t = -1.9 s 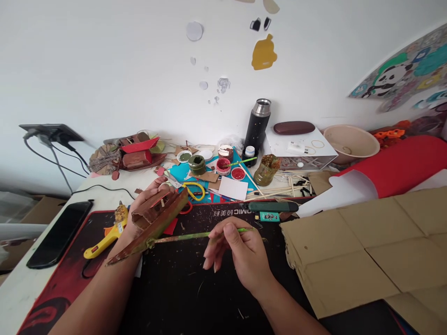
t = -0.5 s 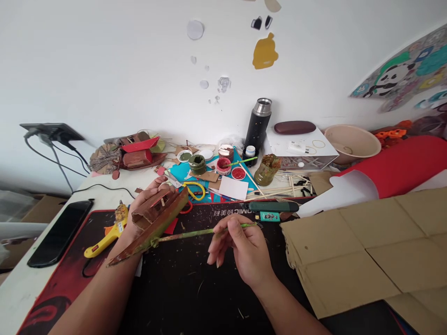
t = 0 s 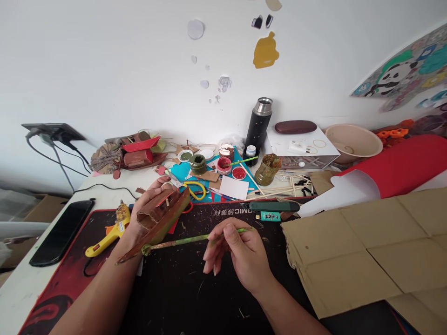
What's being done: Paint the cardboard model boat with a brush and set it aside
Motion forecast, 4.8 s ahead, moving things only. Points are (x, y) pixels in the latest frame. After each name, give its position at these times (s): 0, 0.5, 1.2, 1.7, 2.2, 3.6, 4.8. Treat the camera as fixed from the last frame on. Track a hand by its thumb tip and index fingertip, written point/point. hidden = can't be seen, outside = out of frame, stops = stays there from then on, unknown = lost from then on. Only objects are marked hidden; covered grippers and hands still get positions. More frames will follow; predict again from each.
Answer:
brown and red cardboard model boat: (156, 222) (158, 222) (156, 224) (156, 224) (154, 224) (156, 225) (146, 231)
green paintbrush: (194, 239) (189, 247) (205, 228) (197, 236) (206, 227) (195, 240) (223, 210)
right hand: (226, 221)/(210, 239) (221, 227)/(205, 248) (231, 213)/(215, 231) (228, 217)/(212, 235) (232, 210)/(219, 227) (227, 221)/(211, 240) (244, 198)/(231, 211)

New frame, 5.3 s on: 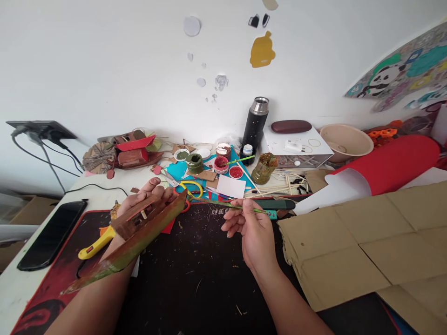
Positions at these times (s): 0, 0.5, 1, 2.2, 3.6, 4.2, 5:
green paintbrush: (223, 205) (224, 204) (223, 205) (222, 208) (210, 217) (222, 210) (200, 229)
right hand: (244, 194)/(232, 206) (244, 194)/(232, 206) (245, 196)/(230, 207) (243, 198)/(228, 210) (235, 206)/(221, 220) (242, 198)/(228, 211) (228, 212)/(214, 228)

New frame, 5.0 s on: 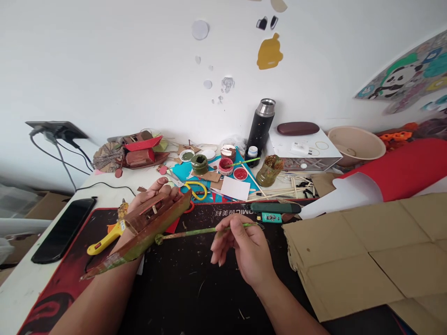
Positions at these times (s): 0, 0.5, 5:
brown and red cardboard model boat: (147, 230) (145, 229) (131, 180)
green paintbrush: (204, 231) (212, 223) (280, 177)
right hand: (233, 214)/(218, 230) (239, 208)/(224, 223) (281, 191)/(273, 171)

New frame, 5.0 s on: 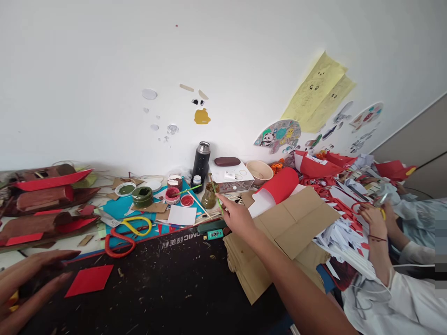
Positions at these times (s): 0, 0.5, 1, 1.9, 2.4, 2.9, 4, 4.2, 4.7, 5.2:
brown and red cardboard model boat: (36, 229) (36, 229) (36, 229) (39, 233) (42, 228) hidden (123, 276) (120, 276) (117, 279) (122, 278)
right hand: (221, 209)/(213, 194) (234, 217)/(228, 211) (188, 262)/(189, 276) (169, 245)/(174, 266) (168, 247)/(172, 268) (168, 249)/(172, 269) (173, 244)/(175, 265) stops

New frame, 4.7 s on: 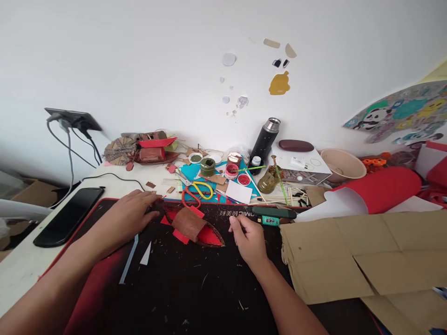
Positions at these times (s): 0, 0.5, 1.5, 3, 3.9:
brown and red cardboard model boat: (189, 225) (191, 225) (187, 228) (185, 226) (211, 227)
left hand: (157, 210)/(163, 202) (166, 215)/(168, 207) (157, 214)/(160, 212) (156, 210)/(162, 210) (170, 203)/(175, 201)
right hand: (231, 215)/(230, 234) (230, 215)/(229, 234) (229, 216)/(229, 235) (196, 234)/(195, 240) (226, 229)/(228, 243)

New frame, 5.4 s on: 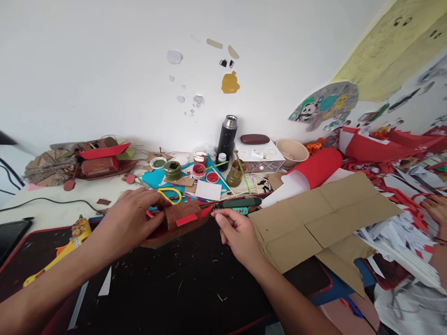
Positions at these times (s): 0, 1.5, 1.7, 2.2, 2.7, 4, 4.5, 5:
brown and red cardboard model boat: (180, 221) (191, 226) (194, 226) (192, 224) (182, 221) (186, 212) (170, 216) (134, 212)
left hand: (163, 208)/(165, 210) (147, 248)/(151, 203) (168, 246)/(165, 208) (154, 246)/(153, 224) (147, 239)/(148, 231) (155, 224)/(159, 217) (157, 216)/(155, 220) (115, 197)/(115, 207)
right hand: (214, 213)/(210, 218) (214, 204)/(220, 211) (210, 208)/(218, 216) (212, 208)/(220, 216) (209, 205)/(218, 215) (200, 205)/(205, 215) (179, 219)/(182, 223) (202, 217)/(199, 226)

